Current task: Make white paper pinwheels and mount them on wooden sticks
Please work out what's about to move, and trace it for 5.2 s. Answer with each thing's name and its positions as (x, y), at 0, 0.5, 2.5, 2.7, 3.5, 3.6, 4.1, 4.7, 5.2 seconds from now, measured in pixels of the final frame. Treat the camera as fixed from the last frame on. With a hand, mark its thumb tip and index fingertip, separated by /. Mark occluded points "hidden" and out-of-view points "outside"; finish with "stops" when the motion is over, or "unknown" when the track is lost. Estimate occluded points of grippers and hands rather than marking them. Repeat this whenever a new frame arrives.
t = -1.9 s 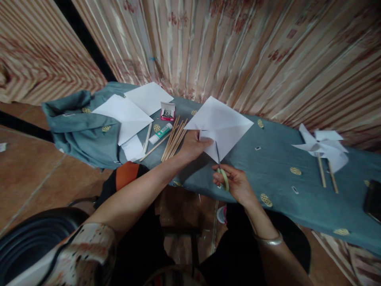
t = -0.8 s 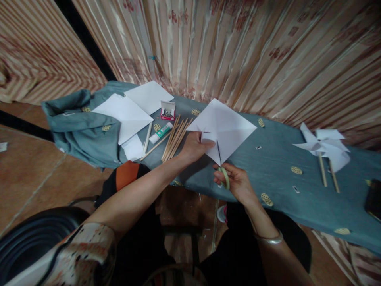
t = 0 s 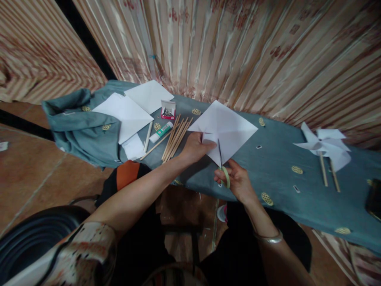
white square paper with diagonal slits: (220, 131) (221, 132) (208, 123) (210, 130) (217, 156) (218, 156) (224, 134) (202, 119) (203, 113)
scissors with light green handles: (222, 166) (222, 166) (243, 166) (261, 156) (248, 154) (250, 152) (253, 147) (233, 154) (222, 165)
left hand: (214, 145)/(213, 143) (214, 146)/(212, 144) (204, 136)/(203, 129) unknown
right hand: (214, 170)/(217, 165) (214, 169)/(216, 161) (237, 171)/(232, 169) (252, 158)/(247, 157) (236, 162)/(238, 154) (237, 160)/(240, 153) (241, 145)/(240, 145) (230, 156)/(219, 155) (217, 172)/(210, 171)

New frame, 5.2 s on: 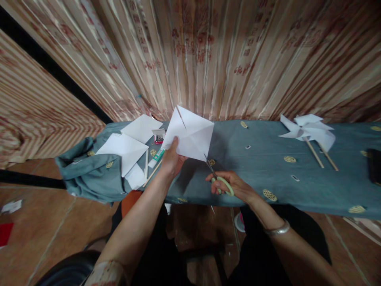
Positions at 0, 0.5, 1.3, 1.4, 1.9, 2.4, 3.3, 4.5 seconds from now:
white square paper with diagonal slits: (189, 133) (191, 136) (192, 136) (192, 137) (191, 135) (193, 137) (196, 139) (200, 143)
left hand: (177, 137)/(179, 131) (179, 138)/(182, 132) (180, 139)/(181, 133) (180, 139)/(182, 134) (180, 138)/(181, 133) (182, 140)/(183, 135) (184, 143)/(188, 139) (188, 146)/(189, 140)
right hand: (211, 183)/(207, 182) (210, 184)/(206, 181) (209, 183)/(207, 182) (209, 183)/(206, 182) (208, 184)/(206, 181) (209, 183)/(206, 180) (209, 182)/(207, 180) (208, 182)/(206, 172)

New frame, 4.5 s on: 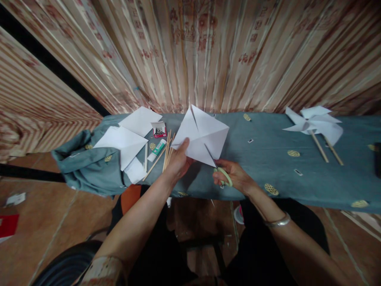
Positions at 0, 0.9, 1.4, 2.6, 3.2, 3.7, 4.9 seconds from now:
white square paper with diagonal slits: (201, 136) (202, 138) (203, 139) (202, 138) (201, 138) (195, 134) (213, 164)
scissors with light green handles: (217, 168) (218, 168) (218, 167) (217, 167) (216, 167) (217, 171) (244, 156)
left hand: (188, 139)/(189, 132) (191, 140)/(192, 136) (192, 141)/(192, 137) (190, 140)/(191, 136) (190, 139)/(190, 134) (183, 137)/(185, 132) (204, 159)/(203, 156)
right hand: (209, 176)/(206, 166) (209, 175)/(207, 167) (209, 175)/(208, 168) (207, 175)/(211, 176) (207, 175)/(211, 176) (212, 181)/(214, 182) (233, 167)/(234, 158)

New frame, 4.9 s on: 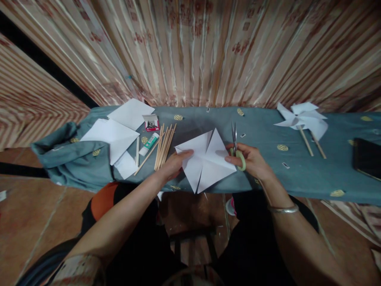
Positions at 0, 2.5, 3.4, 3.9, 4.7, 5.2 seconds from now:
scissors with light green handles: (235, 149) (210, 165) stops
right hand: (224, 160)/(226, 152) (203, 171)/(203, 174) stops

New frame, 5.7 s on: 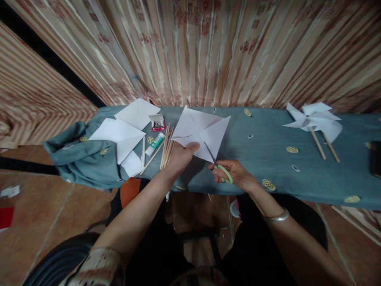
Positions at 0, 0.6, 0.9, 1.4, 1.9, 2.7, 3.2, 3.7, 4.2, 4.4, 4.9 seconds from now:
white square paper with diagonal slits: hidden (201, 133) (202, 134) (204, 134) (204, 135) (203, 135) (203, 135) (208, 141) (214, 148) (212, 151) (210, 153)
scissors with light green handles: (216, 164) (216, 164) (217, 164) (218, 165) (218, 165) (219, 164) (218, 166) (236, 165) (255, 154) (260, 151) (259, 150)
right hand: (210, 172)/(209, 172) (209, 172)/(209, 172) (209, 173)/(211, 173) (210, 171)/(214, 174) (211, 171)/(216, 175) (210, 170)/(216, 174) (209, 171)/(214, 176) (227, 172)/(231, 166) (256, 160)/(263, 153) (262, 158)/(268, 155) (258, 154)/(254, 149)

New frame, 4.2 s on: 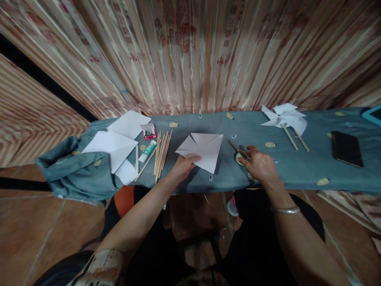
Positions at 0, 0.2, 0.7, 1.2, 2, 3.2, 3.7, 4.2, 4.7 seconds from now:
green and white glue stick: (149, 149) (149, 149) (149, 149) (149, 149) (149, 149) (178, 150) (202, 150) (213, 144) (214, 142)
white glue stick cap: (143, 158) (143, 158) (143, 158) (143, 158) (143, 158) (169, 158) (192, 157) (174, 147) (174, 145)
left hand: (203, 158)/(199, 148) (203, 161)/(199, 152) (184, 163)/(185, 148) (196, 171)/(200, 161) (191, 175)/(192, 165) (172, 158)/(172, 152) (192, 161)/(190, 155) (177, 149)/(180, 145) (185, 150)/(189, 146)
right hand: (240, 157)/(246, 150) (246, 155)/(250, 152) (241, 151)/(238, 148) (206, 161)/(198, 154) (220, 154)/(217, 151) (197, 157)/(196, 150) (203, 146)/(201, 148) (214, 139)/(210, 144) (213, 142)/(212, 145)

